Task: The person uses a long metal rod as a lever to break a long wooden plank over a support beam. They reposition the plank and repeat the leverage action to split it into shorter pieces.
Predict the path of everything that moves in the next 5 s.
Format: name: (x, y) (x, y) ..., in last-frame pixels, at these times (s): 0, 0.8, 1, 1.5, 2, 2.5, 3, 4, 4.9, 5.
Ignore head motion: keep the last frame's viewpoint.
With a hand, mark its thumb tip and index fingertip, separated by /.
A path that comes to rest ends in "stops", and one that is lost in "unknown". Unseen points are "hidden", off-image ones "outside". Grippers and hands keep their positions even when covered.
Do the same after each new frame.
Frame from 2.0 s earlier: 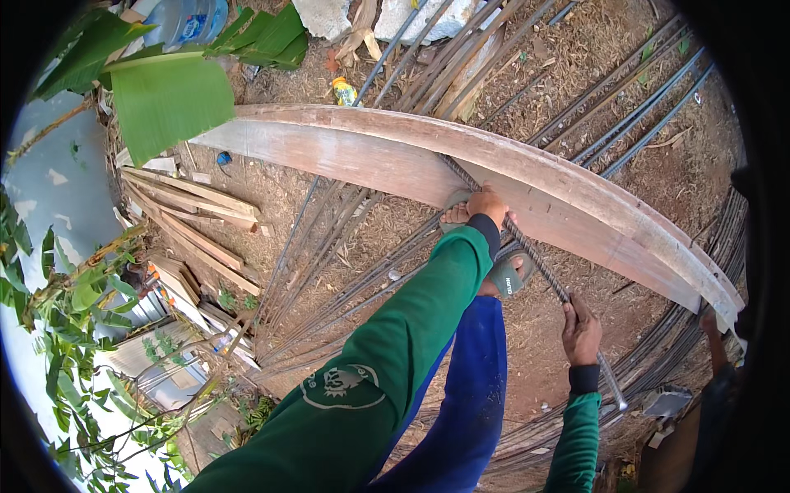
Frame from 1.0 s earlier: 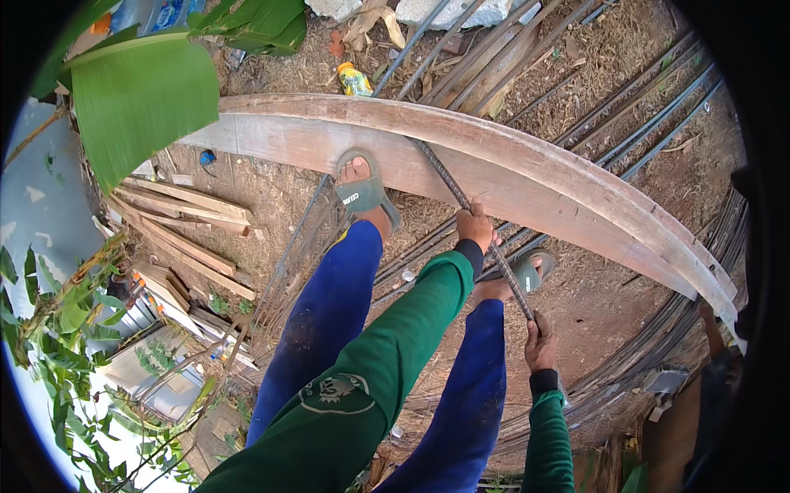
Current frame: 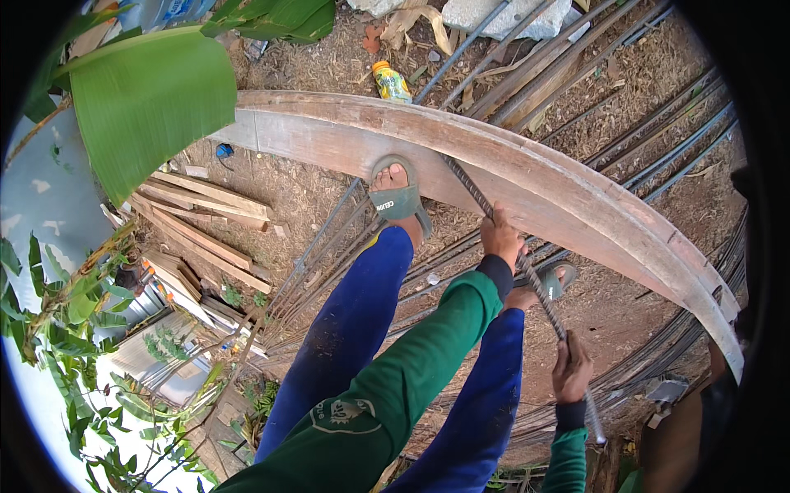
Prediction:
ribbed metal crowbar: (533, 277) (514, 253) (451, 264) (375, 227) (352, 230) (338, 224) (354, 223) (311, 237) (317, 245) (322, 241)
long narrow wooden beam: (525, 160) (485, 175) (355, 121) stops
left hand: (495, 207)/(502, 227) (434, 164)/(439, 164) (400, 181)/(411, 197) (335, 160)/(355, 168) (225, 256)/(241, 253) (236, 216)/(249, 215) (338, 162)/(353, 178) (302, 167)/(308, 176) (310, 160)/(322, 173) (312, 156)/(323, 170)
right hand: (564, 343)/(569, 332) (529, 275)/(533, 264) (491, 328)/(500, 316) (383, 263)/(397, 266) (367, 263)/(385, 265) (352, 277)/(368, 278) (363, 278)/(376, 285) (307, 281)/(324, 277) (305, 293)/(323, 285) (316, 284)/(333, 275)

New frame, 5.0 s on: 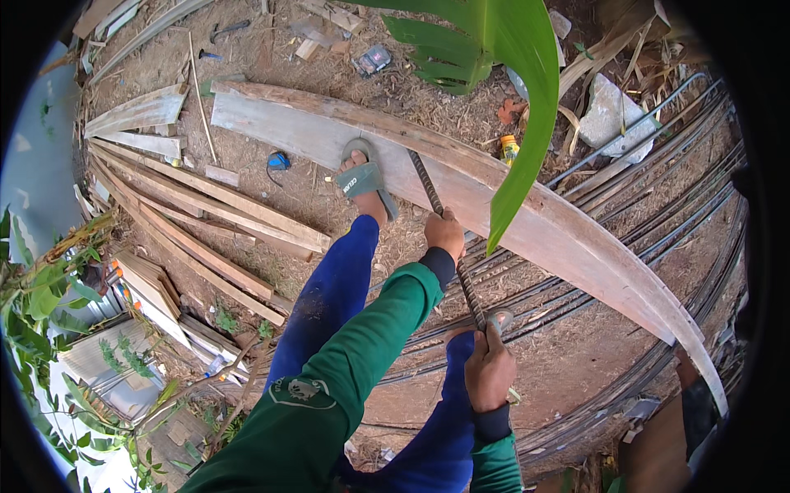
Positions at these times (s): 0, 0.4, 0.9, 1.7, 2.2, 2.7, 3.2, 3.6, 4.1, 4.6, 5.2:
ribbed metal crowbar: (469, 293) (485, 264) (463, 307) (453, 303) (478, 277) (474, 273) (512, 334) (517, 351) (503, 367) (462, 395) (446, 380)
left hand: (447, 206)/(450, 222) (463, 213)/(455, 217) (445, 226)/(448, 239) (437, 222)/(440, 233) (453, 202)/(454, 213) (457, 217)/(454, 226) (451, 280)/(447, 286) (407, 360)/(407, 353) (383, 386)/(383, 382) (116, 369)/(147, 347) unknown
right hand: (484, 334)/(489, 325) (498, 301)/(502, 293) (472, 351)/(477, 345) (463, 346)/(468, 338) (495, 319)/(498, 311) (494, 314)/(497, 312) (521, 394)/(519, 397) (514, 390)/(513, 388) (493, 410)/(493, 409) (437, 420)/(426, 427) (425, 401)/(423, 401)

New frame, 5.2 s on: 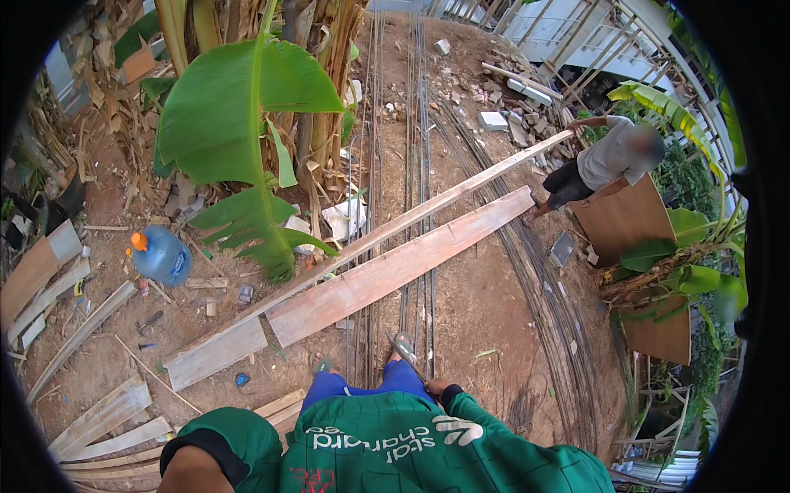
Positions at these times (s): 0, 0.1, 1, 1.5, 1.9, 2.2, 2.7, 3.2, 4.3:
ribbed metal crowbar: (413, 367) (415, 368) hidden hidden hidden hidden hidden (389, 349) (348, 334)
right hand: (423, 386)/(425, 390) (423, 384)/(427, 388) (437, 377)/(442, 376) (429, 378)/(435, 379) (428, 376)/(435, 377) (431, 375)/(436, 375) (428, 381)/(432, 378) (434, 376)/(436, 373) (409, 341)/(418, 337)

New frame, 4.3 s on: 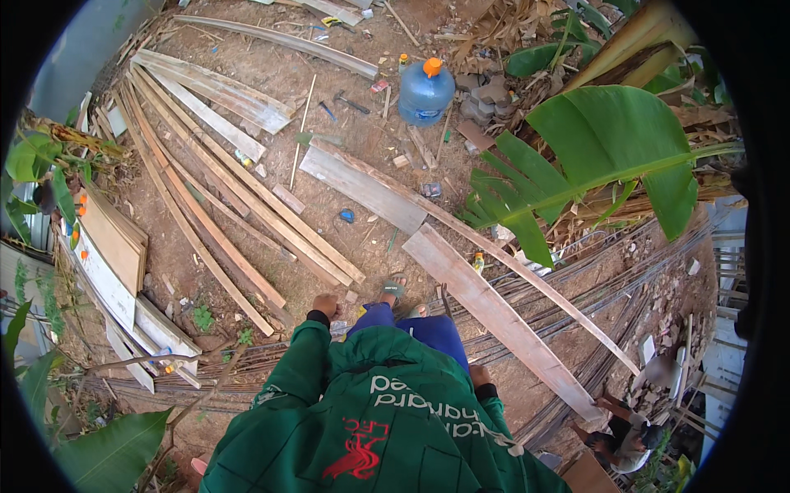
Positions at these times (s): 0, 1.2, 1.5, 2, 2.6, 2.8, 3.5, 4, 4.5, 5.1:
ribbed metal crowbar: (447, 308) (439, 303) (432, 285) (417, 263) (425, 264) (428, 271) (438, 276) (425, 272) (410, 262) (418, 265)
long narrow wooden beam: (481, 242) (481, 242) (481, 242) (481, 242) (420, 220) (421, 227) (422, 217) (429, 218) (439, 215) (439, 215)
left hand: (336, 294)/(337, 296) (337, 274)/(333, 274) (324, 203)/(324, 206) (363, 192)/(360, 191) (389, 210)/(403, 190) (393, 217)/(405, 198) (399, 205)/(409, 194) (397, 204)/(406, 193) (416, 236)/(411, 247) (420, 240)/(420, 250)
right hand: (460, 367)/(465, 372) (443, 367)/(444, 368) (426, 338)/(421, 341) (411, 287)/(405, 291) (426, 274)/(423, 278) (429, 277)/(426, 282) (445, 285)/(439, 291) (428, 280)/(421, 291) (410, 282)/(409, 290) (422, 291)/(425, 293)

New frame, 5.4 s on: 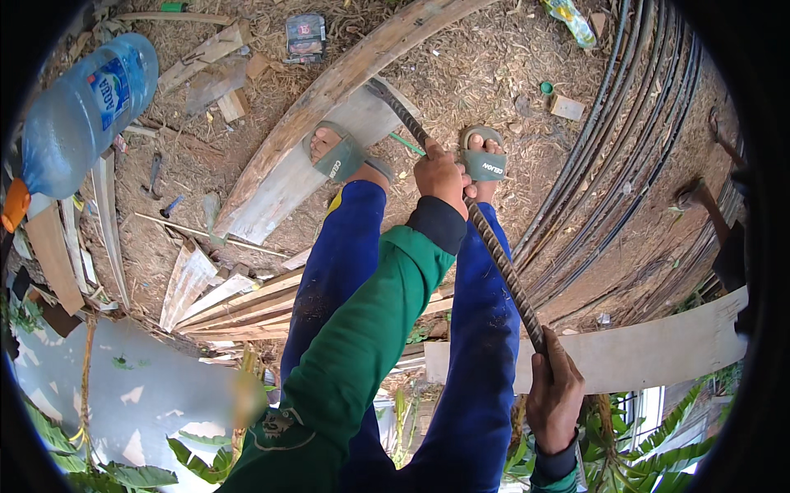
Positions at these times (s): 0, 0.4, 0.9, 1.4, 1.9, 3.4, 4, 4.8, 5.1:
ribbed metal crowbar: (491, 243) (473, 264) (509, 249) (488, 272) (532, 212) (574, 195) (522, 217) (542, 200) (544, 188)
short grey board: (302, 166) (302, 166) (302, 166) (302, 166) (302, 166) (302, 166) (302, 166) (302, 166) (322, 167)
left hand: (428, 138)/(450, 154) (410, 145)/(429, 162) (414, 127)/(442, 142) (419, 147)/(439, 169) (437, 114)/(459, 129) (436, 88)/(462, 102) (435, 122)/(457, 142) (393, 86)/(341, 70) (353, 156)/(367, 164)
right hand: (541, 358)/(549, 329) (513, 371)/(518, 341) (552, 321)/(558, 295) (527, 361)/(532, 337) (584, 277)/(584, 262) (638, 252)/(641, 237) (567, 279)/(566, 276) (584, 295)/(586, 289) (594, 289)/(596, 293)

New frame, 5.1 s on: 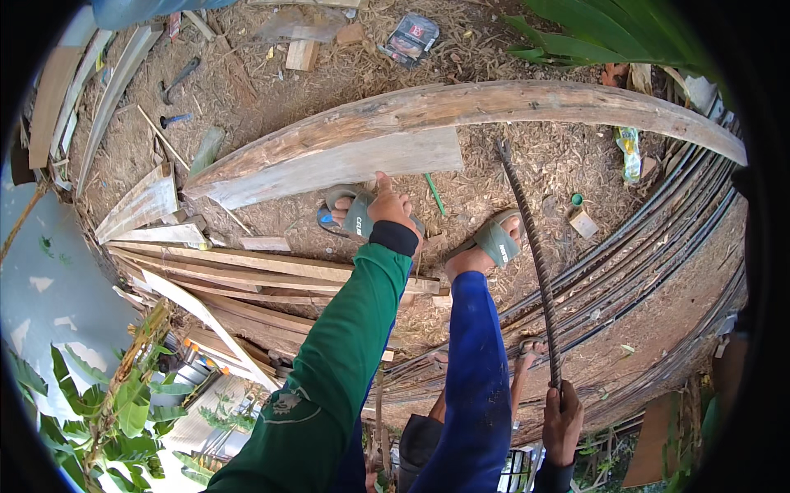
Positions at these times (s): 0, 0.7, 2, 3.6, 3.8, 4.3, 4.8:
ribbed metal crowbar: (543, 283) (527, 298) hidden hidden hidden hidden hidden
long narrow wooden beam: (463, 102) (463, 102) (430, 56) (398, 51) (415, 51) (396, 49) (414, 50)
short grey board: (339, 165) (314, 162) (255, 113) (248, 110) (258, 109) (248, 109) (256, 107)
left hand: (378, 170)/(380, 186) (342, 162)/(355, 167) (309, 87)/(321, 100) (257, 92)/(263, 116) (271, 93)/(269, 115) (260, 92)/(263, 118) (266, 95)/(263, 119)
right hand: (555, 388)/(553, 392) (526, 398)/(516, 410) unknown

